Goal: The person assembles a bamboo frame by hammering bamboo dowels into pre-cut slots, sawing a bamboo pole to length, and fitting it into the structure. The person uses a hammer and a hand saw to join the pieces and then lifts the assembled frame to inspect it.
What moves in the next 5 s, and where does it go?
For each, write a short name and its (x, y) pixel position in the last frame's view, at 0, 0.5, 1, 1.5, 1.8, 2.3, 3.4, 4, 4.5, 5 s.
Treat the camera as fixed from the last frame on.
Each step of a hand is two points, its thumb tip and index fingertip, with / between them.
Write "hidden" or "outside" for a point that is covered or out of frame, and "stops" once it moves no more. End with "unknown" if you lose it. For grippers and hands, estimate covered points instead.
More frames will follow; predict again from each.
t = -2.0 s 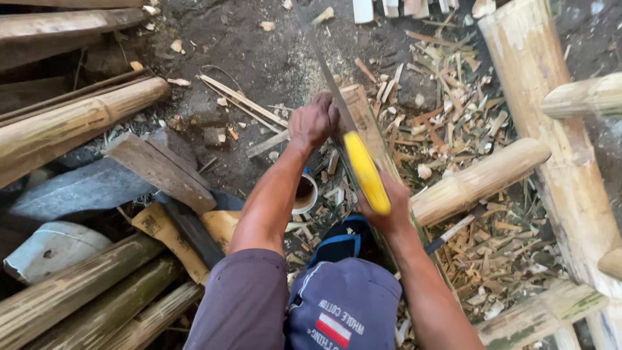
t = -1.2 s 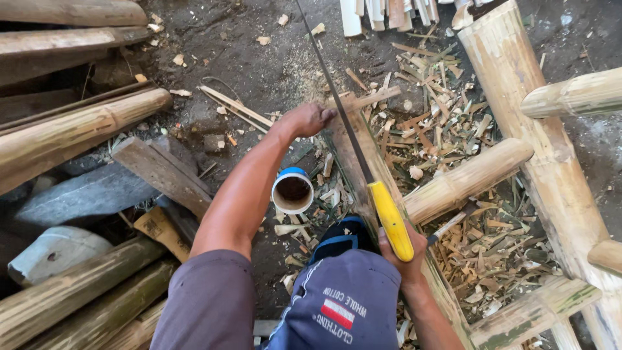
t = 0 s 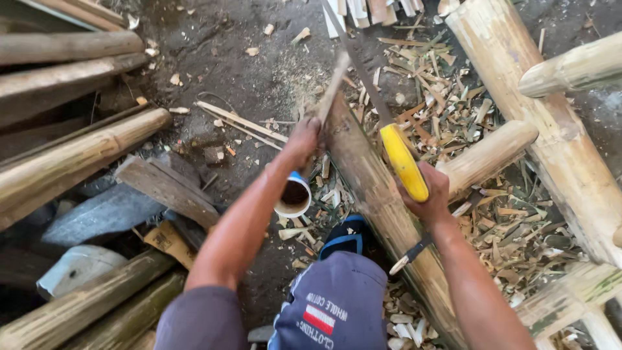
hand saw with yellow handle: (383, 115) (378, 104) stops
claw hammer: (437, 231) (438, 234) (460, 237) (391, 230) (394, 233) (395, 232) (448, 266) (447, 268) (459, 250) (463, 248)
short flat bamboo strip: (330, 92) (337, 133) (344, 177) (351, 222) (351, 222) (351, 222) hidden hidden hidden hidden
left hand: (315, 122)/(321, 129) (377, 190)/(376, 189) (363, 202)/(349, 202) (292, 187)/(292, 185) (294, 193)/(294, 190) (329, 210)/(329, 203) (354, 194)/(352, 187) (389, 189)/(391, 188) stops
right hand: (401, 175)/(404, 170) (453, 208)/(486, 201) (438, 226)/(439, 226) (391, 239)/(391, 219) (394, 239)/(394, 216) (390, 235)/(395, 216) (427, 264)/(442, 259) (427, 266)/(441, 257) (444, 267)/(453, 247) (441, 259)/(449, 246)

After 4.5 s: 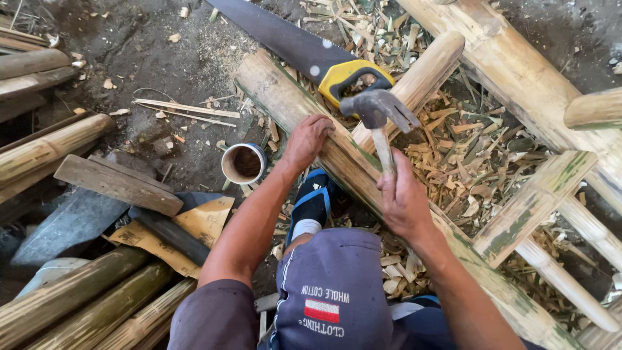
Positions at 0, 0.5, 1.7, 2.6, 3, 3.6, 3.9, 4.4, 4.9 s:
claw hammer: (384, 151) (385, 145) (423, 190) (446, 239) (466, 261) (446, 252) (474, 273) (463, 261) (452, 264)
short flat bamboo strip: hidden hidden hidden hidden (417, 190) (408, 182) (409, 183) (404, 179) (400, 175)
left hand: (329, 132)/(331, 129) (329, 131)/(331, 128) (250, 167)/(250, 165) (381, 176)/(379, 171) (412, 202)/(416, 200) (408, 202)/(411, 197) (408, 210)/(410, 206) (403, 211)/(407, 207) (403, 208)/(409, 200)
right hand: (384, 178)/(389, 156) (378, 170)/(384, 155) (411, 194)/(418, 184) (435, 242)/(444, 235) (455, 269)/(462, 257) (440, 269)/(447, 264) (461, 287)/(466, 275) (452, 280)/(460, 266) (444, 278)/(450, 269)

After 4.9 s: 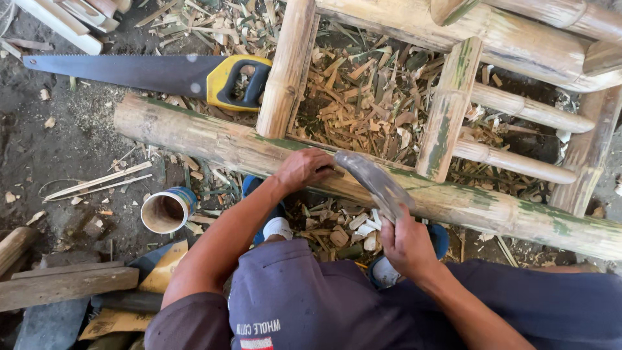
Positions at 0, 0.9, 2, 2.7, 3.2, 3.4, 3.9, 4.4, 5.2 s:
claw hammer: (385, 202) (300, 182) (343, 177) (319, 164) (322, 163) (371, 146) (416, 153) (523, 151) (487, 40)
short flat bamboo strip: (316, 145) (340, 153) stops
short flat bamboo strip: hidden hidden hidden hidden hidden hidden (332, 97) (425, 103) (438, 99)
left hand: (331, 173)/(334, 163) (187, 208)/(187, 205) (280, 150)/(283, 147) (282, 154)/(284, 149) (265, 149)/(266, 117) (270, 147)/(260, 153) (331, 125)/(324, 124) (422, 120)/(421, 119) (434, 124)/(427, 124)
right hand: (383, 218)/(385, 208) (305, 204)/(310, 195) (350, 195)/(353, 193) (322, 185)/(327, 182) (327, 178)/(334, 174) (374, 167)/(379, 163) (410, 162)/(411, 168) (502, 163)/(504, 168) (488, 54)/(494, 56)

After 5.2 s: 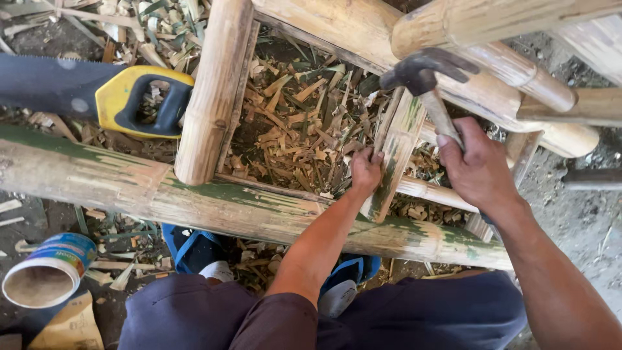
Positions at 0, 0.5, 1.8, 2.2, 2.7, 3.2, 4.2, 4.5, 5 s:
claw hammer: (442, 119) (451, 82) (392, 73) (387, 69) (420, 90) (398, 137) (341, 111) (308, 85) (309, 83)
short flat bamboo strip: (385, 126) (382, 134) (375, 136) (377, 134) (385, 146) (385, 174) (370, 177) stops
left hand: (378, 153)/(371, 150) (379, 150)/(374, 145) (382, 152)/(375, 147) (380, 150)/(372, 143) (382, 154)/(376, 145) (355, 197)/(353, 193) stops
right hand: (441, 138)/(446, 136) (462, 102)/(460, 76) (371, 78)/(362, 74) (366, 85)/(357, 78) (399, 90)/(375, 92) (403, 146)/(378, 124) (351, 114)/(317, 109) (322, 97)/(298, 80) (328, 96)/(300, 68)

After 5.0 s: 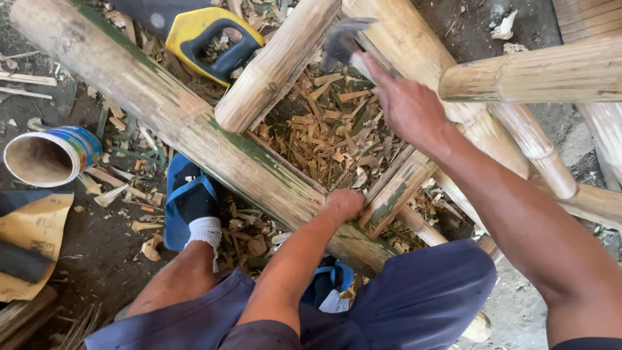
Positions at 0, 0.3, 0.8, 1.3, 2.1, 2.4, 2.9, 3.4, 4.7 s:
hand saw with yellow handle: (194, 34) (194, 34) (194, 34) (194, 34) (194, 34) (194, 34) (194, 34) (194, 34) outside
claw hammer: (369, 70) (393, 128) (330, 131) (334, 113) (347, 144) (369, 189) (372, 195) (377, 187) (298, 146)
left hand: (356, 203)/(356, 204) (359, 204)/(358, 204) (264, 154)/(260, 142) (271, 159)/(264, 142) (272, 158)/(265, 139) (269, 157)/(263, 137) (269, 157)/(263, 138) (271, 156)/(266, 140) (208, 68)/(195, 60)
right hand: (381, 87)/(366, 55) (392, 131)/(372, 123) (340, 138)/(328, 127) (358, 133)/(335, 109) (363, 154)/(334, 138) (373, 197)/(341, 179) (380, 194)/(348, 176) (386, 192)/(358, 174) (284, 150)/(293, 153)

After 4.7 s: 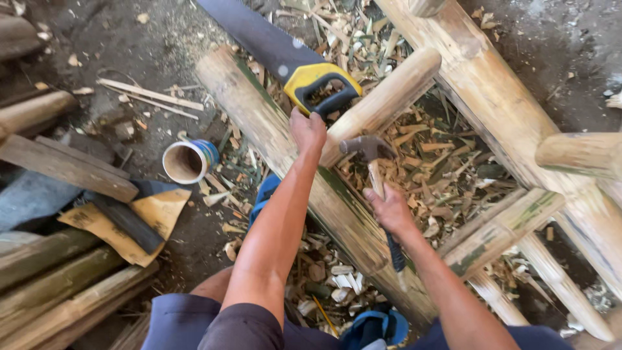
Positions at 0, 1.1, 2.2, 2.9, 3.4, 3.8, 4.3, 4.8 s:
hand saw with yellow handle: (280, 56) (134, 72) (88, 194) hidden hidden hidden hidden hidden
claw hammer: (379, 190) (295, 168) (215, 209) (218, 211) hidden hidden hidden hidden
bamboo frame: (491, 224) (491, 224) (491, 224) (518, 236) (536, 238) outside outside outside
left hand: (314, 113)/(305, 105) (165, 75)/(146, 67) (191, 178)/(184, 164) (422, 255)/(405, 239) (425, 278)/(394, 257) (516, 304)/(460, 297) (605, 276)/(522, 250) (605, 228)/(518, 218)
right hand: (366, 191)/(373, 195) (302, 200)/(311, 173) (240, 216)/(236, 204) (452, 244)/(456, 250) (440, 292)/(451, 295) (544, 342)/outside outside/(597, 343) outside/(603, 331)

